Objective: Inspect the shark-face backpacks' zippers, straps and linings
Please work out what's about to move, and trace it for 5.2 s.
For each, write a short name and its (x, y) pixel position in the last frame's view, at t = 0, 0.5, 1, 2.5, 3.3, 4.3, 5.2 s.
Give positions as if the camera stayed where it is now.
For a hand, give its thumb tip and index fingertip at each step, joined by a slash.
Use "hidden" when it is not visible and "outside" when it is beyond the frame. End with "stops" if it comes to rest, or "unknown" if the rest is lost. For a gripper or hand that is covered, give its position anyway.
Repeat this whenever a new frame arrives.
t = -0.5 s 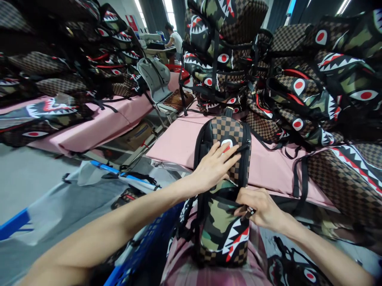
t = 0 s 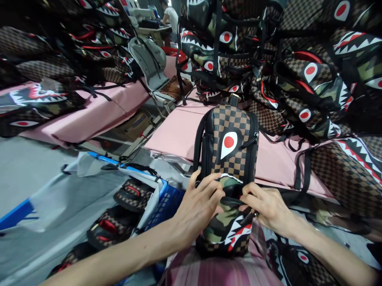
checkered camo shark-face backpack: (227, 181) (225, 178) (222, 176) (218, 183) (216, 185) (220, 182) (197, 179)
small black thread snips: (253, 211) hidden hidden (237, 194) (218, 197) (219, 197) (241, 171)
left hand: (222, 204)/(224, 198) (207, 214)/(216, 220) (208, 211)/(214, 217) (205, 198)/(204, 204) (203, 198)/(201, 205) (180, 188)/(181, 181) (173, 163)/(163, 152)
right hand: (249, 202)/(242, 204) (240, 215)/(230, 211) (234, 211)/(229, 210) (236, 202)/(229, 185) (223, 196)/(221, 197) (227, 195)/(223, 198) (234, 169)/(230, 168)

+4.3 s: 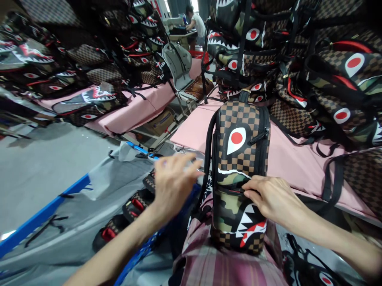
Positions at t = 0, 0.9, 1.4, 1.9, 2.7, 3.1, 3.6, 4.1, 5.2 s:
checkered camo shark-face backpack: (240, 176) (217, 171) (213, 178) (263, 172) (239, 172) (234, 164) (227, 162) (225, 163) (236, 171)
small black thread snips: (239, 191) (260, 169) (257, 173) (255, 173) (251, 171) (251, 170) (226, 145) (212, 146) (246, 170)
left hand: (203, 176)/(204, 171) (196, 154)/(188, 144) unknown
right hand: (248, 190)/(243, 193) (254, 167)/(249, 165) (253, 173)/(244, 168) (281, 221)/(258, 203) (266, 171)/(243, 161) (265, 169)/(241, 162) (228, 147)/(226, 140) (217, 142)/(216, 144) (255, 170)/(247, 166)

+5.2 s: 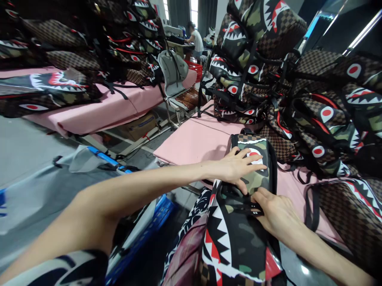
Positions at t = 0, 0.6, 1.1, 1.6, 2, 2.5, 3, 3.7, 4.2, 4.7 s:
checkered camo shark-face backpack: (242, 211) (249, 218) (259, 219) (260, 216) (261, 212) (263, 215) (259, 212) (260, 216) stops
small black thread snips: (252, 209) (264, 219) (273, 230) (274, 234) (275, 238) (276, 243) (260, 236) (263, 236) (258, 236) (266, 232)
left hand: (248, 191)/(266, 169) (249, 194)/(274, 171) (250, 233)/(247, 212) (244, 237)/(245, 247) (244, 237)/(249, 247) (248, 243)/(254, 250) (247, 240)/(253, 248) (249, 240)/(256, 246) (251, 241)/(256, 247) (251, 243)/(257, 248)
right hand: (262, 210)/(253, 205) (263, 221)/(262, 221) (270, 234)/(269, 226) (272, 263)/(269, 268) (279, 267)/(267, 263) (280, 250)/(276, 239) (267, 237)/(270, 247) (273, 238)/(267, 238) (265, 235)/(265, 243) (276, 237)/(268, 233)

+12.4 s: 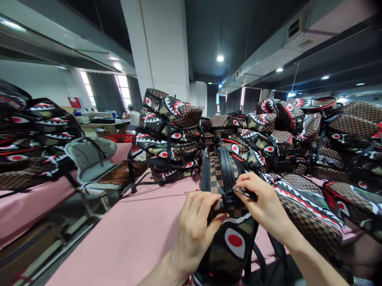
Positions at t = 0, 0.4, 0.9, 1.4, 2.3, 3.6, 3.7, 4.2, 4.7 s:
checkered camo shark-face backpack: (226, 218) (225, 220) (226, 223) (221, 225) (219, 228) (216, 223) (211, 224) (223, 231) (224, 238)
small black thread snips: (246, 193) (262, 205) (260, 201) (237, 212) (244, 194) (227, 187) (226, 185) (238, 203) (243, 208)
left hand: (219, 210)/(220, 199) (214, 200)/(223, 194) (228, 199)/(227, 207) (219, 185)/(223, 190) (217, 187)/(221, 193) (170, 195)/(180, 205) (190, 186)/(190, 198) (225, 199)/(221, 212) (226, 208)/(223, 222)
right hand: (241, 194)/(234, 194) (245, 205)/(246, 214) (247, 198)/(245, 206) (247, 211)/(233, 209) (243, 196)/(240, 192) (234, 190)/(232, 184) (233, 191)/(231, 185) (250, 204)/(244, 201) (255, 210)/(248, 207)

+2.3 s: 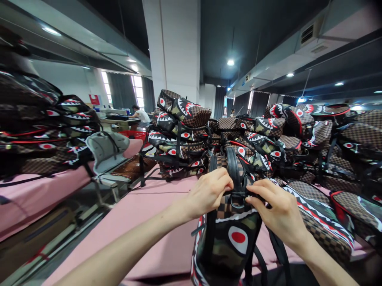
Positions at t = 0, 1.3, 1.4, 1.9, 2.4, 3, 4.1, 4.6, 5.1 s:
checkered camo shark-face backpack: (227, 222) (224, 218) (220, 218) (231, 225) (232, 231) (230, 235) (227, 236) (226, 240) (218, 245)
small black thread snips: (251, 193) (236, 185) (234, 183) (245, 201) (250, 205) (245, 211) (246, 211) (239, 199) (234, 194)
left hand: (226, 185)/(229, 191) (184, 188)/(191, 198) (201, 182)/(200, 193) (233, 196)/(228, 208) (234, 204)/(230, 217) (234, 207)/(229, 222) (233, 215)/(230, 230) (237, 221)/(233, 237) (241, 223)/(239, 238)
right hand: (250, 195)/(247, 191) (242, 188)/(240, 183) (241, 189)/(239, 184) (257, 202)/(252, 199) (262, 208)/(255, 205) (260, 215)/(253, 211) (260, 217)/(251, 211) (253, 204)/(247, 200) (244, 196)/(242, 198)

